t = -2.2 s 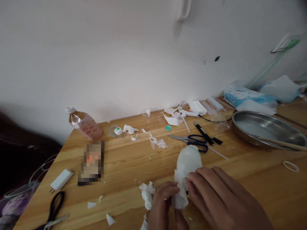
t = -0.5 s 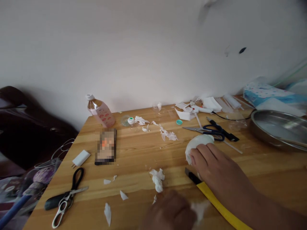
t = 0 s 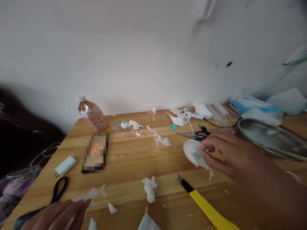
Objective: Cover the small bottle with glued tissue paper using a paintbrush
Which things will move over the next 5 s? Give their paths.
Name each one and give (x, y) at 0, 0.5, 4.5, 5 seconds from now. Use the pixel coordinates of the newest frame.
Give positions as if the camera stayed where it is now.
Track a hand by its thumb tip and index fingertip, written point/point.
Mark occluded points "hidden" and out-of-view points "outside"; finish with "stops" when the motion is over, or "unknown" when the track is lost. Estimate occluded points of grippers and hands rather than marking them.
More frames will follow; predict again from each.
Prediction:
small tissue-covered bottle: (196, 153) (192, 138) (112, 198) (136, 143)
right hand: (202, 149)/(203, 153) (195, 128)/(198, 131) unknown

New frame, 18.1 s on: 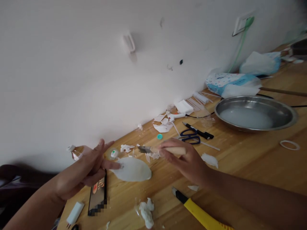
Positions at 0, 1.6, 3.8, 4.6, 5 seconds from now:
small tissue-covered bottle: (132, 170) (154, 176) (170, 187) (178, 189) (177, 189)
wooden-handled paintbrush: (162, 151) (175, 150) (181, 145) (178, 137) (177, 136)
left hand: (103, 139)/(117, 144) (118, 173)/(141, 139) (133, 171)/(153, 139) (152, 204)/(173, 150) (163, 206)/(181, 158)
right hand: (162, 153)/(159, 152) (174, 148)/(169, 150) (188, 135)/(178, 142) (182, 132)/(176, 138) (180, 134)/(173, 139)

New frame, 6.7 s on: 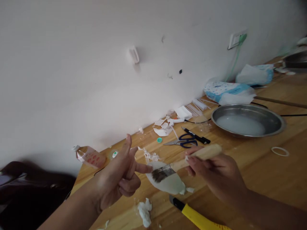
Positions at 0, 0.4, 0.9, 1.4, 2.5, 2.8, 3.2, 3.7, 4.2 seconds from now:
small tissue-covered bottle: (166, 180) (165, 177) (167, 178) (167, 178) (148, 160) (136, 166) (140, 166) (138, 162) (131, 162)
wooden-handled paintbrush: (186, 162) (189, 149) (187, 151) (185, 160) (150, 174) (159, 159) (166, 149) (158, 145) (140, 165)
left hand: (130, 136)/(139, 148) (129, 135)/(139, 146) (131, 134)/(141, 145) (131, 134)/(140, 143) (105, 186)/(122, 174) (101, 189)/(117, 178) (109, 186)/(122, 176) (109, 187)/(123, 173) (105, 199)/(117, 174)
right hand: (188, 158)/(185, 159) (191, 145)/(190, 148) (184, 147)/(184, 148) (190, 157)/(188, 157) (149, 175)/(148, 178) (157, 156)/(155, 156) (160, 148)/(160, 148) (157, 145)/(159, 145) (139, 161)/(143, 163)

